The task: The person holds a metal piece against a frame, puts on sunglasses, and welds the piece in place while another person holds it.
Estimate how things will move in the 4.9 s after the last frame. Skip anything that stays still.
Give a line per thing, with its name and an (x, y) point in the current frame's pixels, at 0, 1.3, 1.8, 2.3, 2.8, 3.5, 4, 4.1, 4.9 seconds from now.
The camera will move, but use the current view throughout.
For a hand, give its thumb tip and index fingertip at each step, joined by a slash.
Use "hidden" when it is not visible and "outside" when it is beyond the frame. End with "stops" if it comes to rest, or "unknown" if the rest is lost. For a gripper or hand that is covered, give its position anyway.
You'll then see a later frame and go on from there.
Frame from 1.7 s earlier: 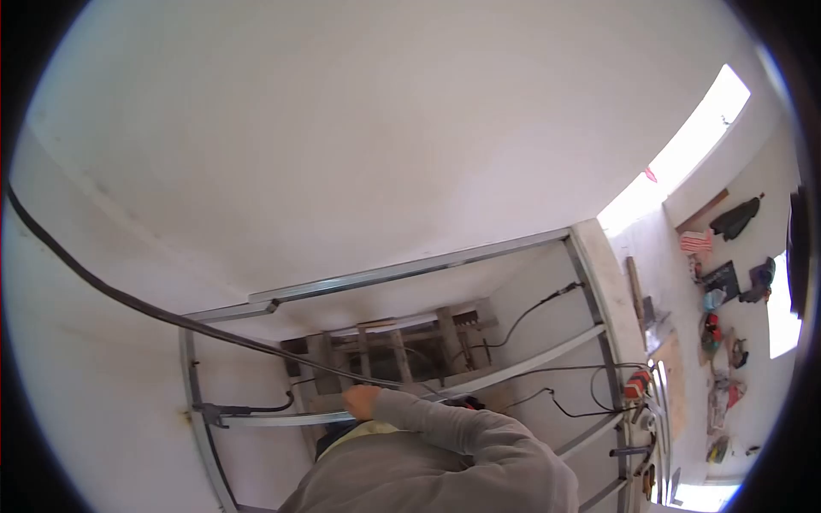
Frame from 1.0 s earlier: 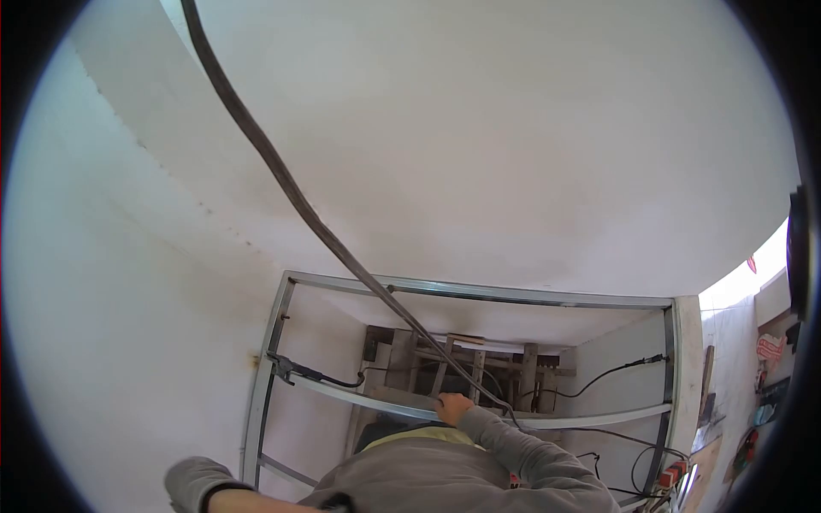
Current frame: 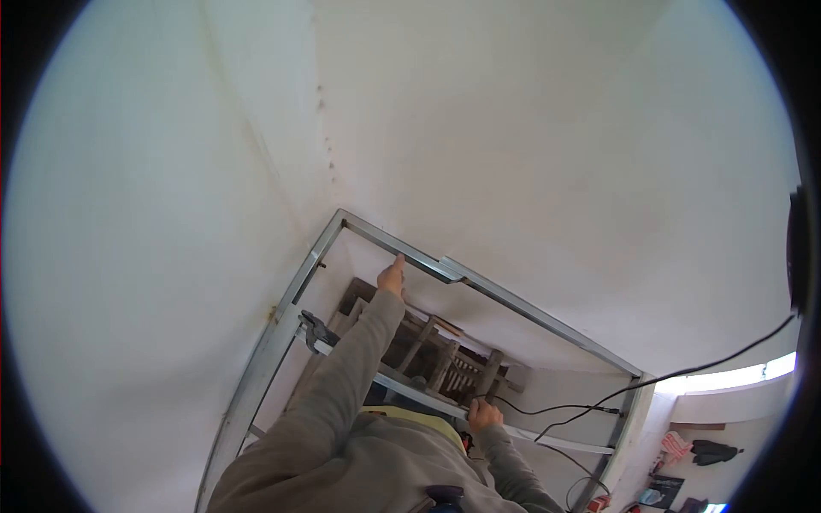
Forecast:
long dark power cable: (629, 389) (629, 389) (629, 389) (629, 389) (629, 389) (629, 389) (629, 389) (629, 389) (573, 453)
left hand: (402, 256)/(401, 265) (356, 370)/(362, 368) (261, 446)/(263, 440) (239, 399)/(245, 394) (245, 401)/(259, 394) (375, 382)/(371, 385) (492, 413)/(493, 401) (506, 423)/(510, 407) (549, 437)/(547, 435)
right hand: (475, 403)/(476, 404) (469, 402)/(473, 402) (465, 412)/(467, 397) (459, 420)/(467, 408) (463, 419)/(470, 408) (464, 424)/(471, 410) (513, 456)/(512, 450) (535, 476)/(529, 477) outside

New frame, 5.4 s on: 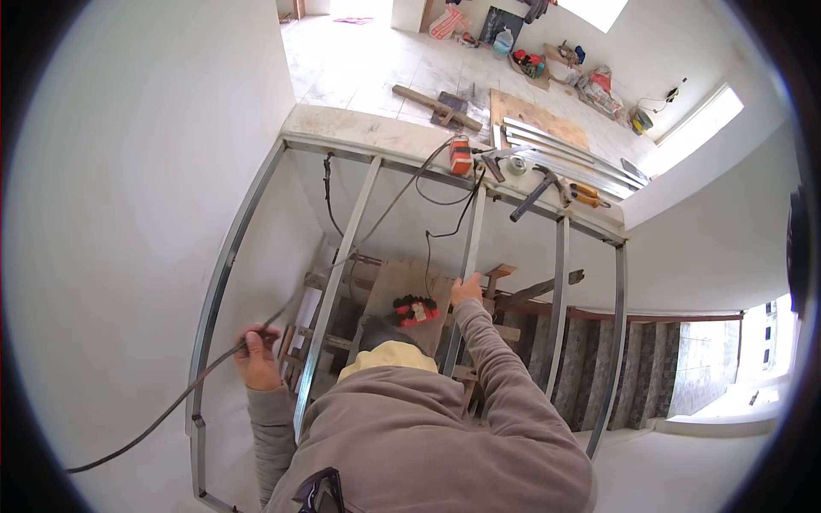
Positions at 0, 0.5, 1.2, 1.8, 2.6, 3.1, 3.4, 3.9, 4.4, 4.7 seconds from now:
long dark power cable: (257, 333) (189, 253) (231, 305) (287, 313) stops
left hand: (248, 335)/(257, 327) (184, 254)/(190, 246) (221, 307)/(236, 304) (309, 359)/(300, 348) (330, 348)/(324, 350) (328, 328)/(323, 318) (329, 330)/(324, 324) (346, 282)/(346, 274) (434, 158)/(431, 142) (486, 156)/(489, 132)
right hand: (460, 280)/(473, 279) (458, 280)/(472, 277) (458, 279)/(472, 277) (458, 280)/(473, 278) (456, 279)/(462, 281) (455, 283)/(461, 282) (455, 281)/(458, 280) stops

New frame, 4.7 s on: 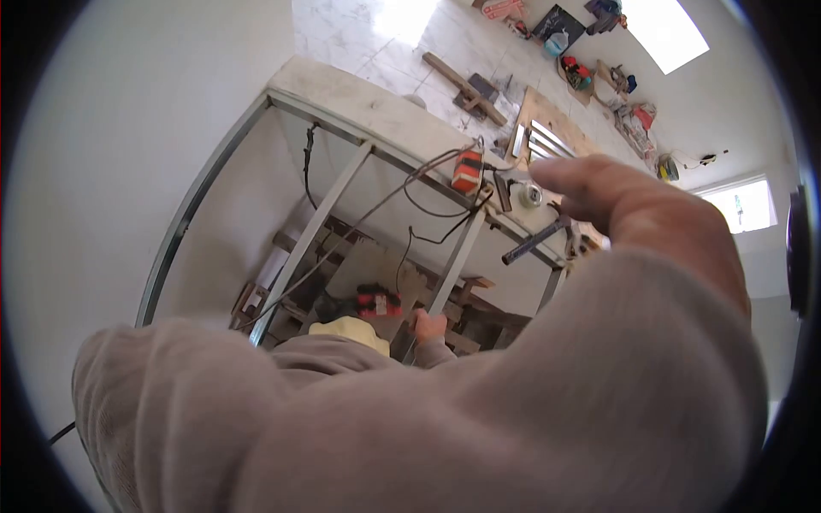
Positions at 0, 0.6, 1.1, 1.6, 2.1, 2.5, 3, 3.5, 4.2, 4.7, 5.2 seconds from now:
left hand: (481, 330)/(509, 280) (320, 339)/(324, 318) (273, 399)/(281, 387) (266, 365)/(273, 344) (308, 193)/(303, 193) (328, 184)/(323, 185) (395, 113)/(398, 106) (425, 59)/(427, 54) (419, 11)/(418, 9) (387, 22)/(381, 17) (388, 77)/(383, 68)
right hand: (418, 307)/(420, 305) (420, 309)/(422, 309) (425, 307)/(445, 302) (426, 302)/(440, 302) (420, 303)/(435, 308) (414, 315)/(427, 319) (422, 298)/(430, 302) (432, 282)/(438, 288) (419, 312)/(421, 315) (558, 277)/(558, 280) (603, 249)/(610, 272)

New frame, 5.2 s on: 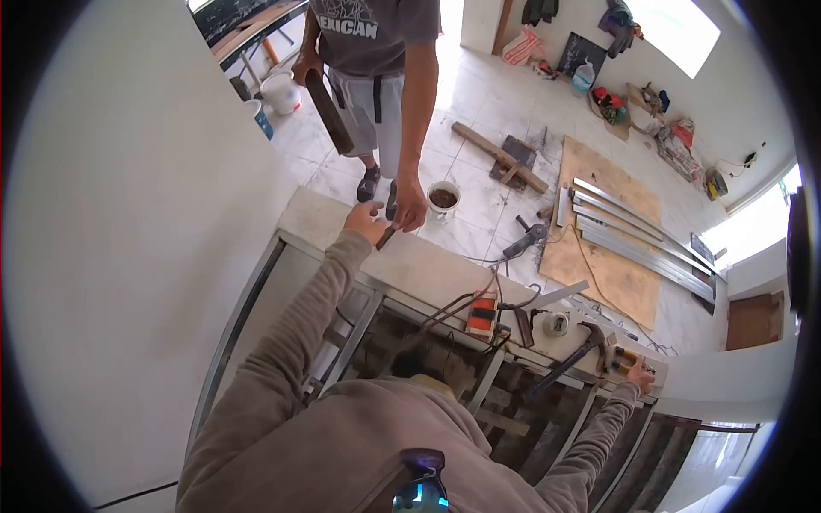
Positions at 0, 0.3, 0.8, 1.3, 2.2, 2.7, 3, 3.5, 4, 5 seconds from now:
orange-handled pliers: (627, 363) (627, 364) (629, 369) (644, 387) (434, 330) (431, 335) (433, 337) (529, 327) (468, 334) (411, 327)
small dark flat metal piece: (386, 236) (393, 238) (383, 230) (375, 255) (375, 267) (376, 267) (371, 258) (342, 278) (390, 270) (386, 275)
left hand: (386, 221)/(381, 205) (386, 245)/(383, 235) (378, 236)/(381, 236) (379, 264)/(375, 255) (382, 276)/(375, 252) (378, 270)/(377, 260) (366, 257)/(370, 256) (339, 280)/(340, 273) (389, 286)/(381, 275) (380, 283)/(379, 278)
right hand: (640, 355)/(647, 376) (633, 356)/(638, 381) (630, 354)/(633, 366) (649, 380)/(647, 374) (435, 372)/(424, 335) (432, 373)/(422, 337) (432, 372)/(423, 338) (511, 344)/(516, 320) (455, 367)/(459, 331) (413, 358)/(414, 318)

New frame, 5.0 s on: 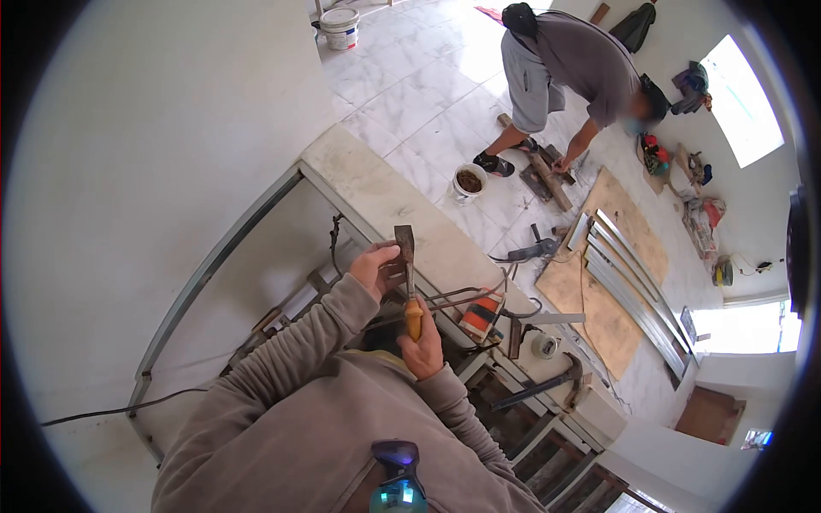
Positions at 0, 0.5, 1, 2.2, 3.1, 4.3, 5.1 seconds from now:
orange-handled pliers: (412, 305) (418, 310) (414, 302) (386, 321) (521, 341) (432, 241) (436, 249)
small dark flat metal piece: (404, 244) (417, 246) (414, 237) (337, 207) (369, 228) (248, 309) (223, 344)
left hand: (396, 251)/(396, 245) (408, 253)/(408, 246) (375, 265)/(377, 256) (327, 212)/(340, 199) (374, 237)/(376, 231) (254, 319)/(248, 297) (225, 355)/(221, 331)
right hand: (404, 337)/(417, 297) (410, 333)/(428, 296) (409, 327)/(422, 298) (389, 348)/(383, 320) (500, 357)/(520, 328) (432, 262)/(443, 233) (340, 337)/(343, 322)

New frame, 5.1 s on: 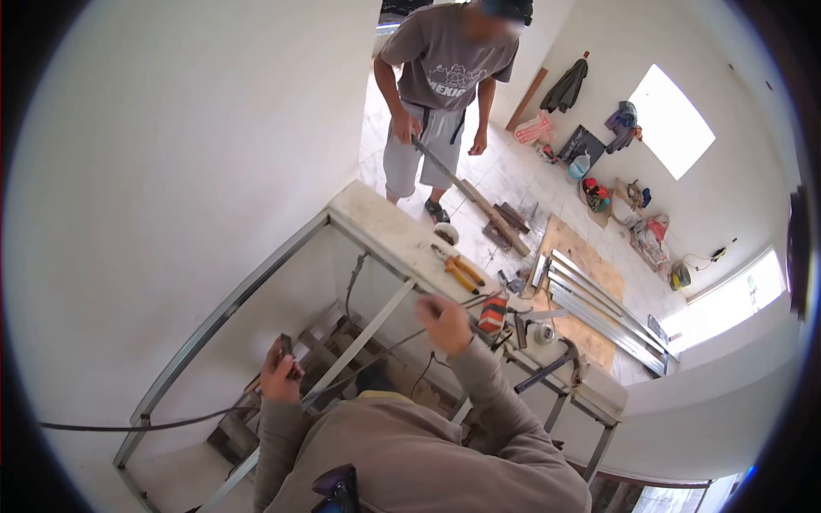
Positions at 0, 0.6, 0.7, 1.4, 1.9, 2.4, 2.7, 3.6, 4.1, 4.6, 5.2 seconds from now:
small dark flat metal piece: (285, 350) (284, 351) (289, 346) (301, 294) (260, 290) (256, 290) (246, 293) (281, 306) (301, 290) (319, 269) (303, 323)
long grey metal bar: (440, 167) (441, 174) (435, 173) (367, 307) (292, 359) (295, 348) (289, 347) (339, 333) (341, 323) (353, 312) (343, 264)
left hand: (289, 359)/(280, 340) (291, 356)/(281, 343) (294, 353)/(281, 338) (306, 305)/(314, 291) (238, 298)/(260, 302) (246, 289)/(256, 306) (238, 300)/(256, 322) (272, 293)/(274, 307) (296, 277)/(301, 293) (306, 253)/(316, 266) (306, 325)/(301, 311)
right hand: (419, 311)/(416, 303) (449, 165)/(430, 167) (442, 164)/(426, 167) (403, 355)/(402, 348) (365, 399)/(357, 399) (361, 385)/(359, 382) (363, 371)/(374, 369) (420, 336)/(382, 329) (406, 359)/(401, 349) (403, 342)/(389, 338) (378, 296)/(382, 287)

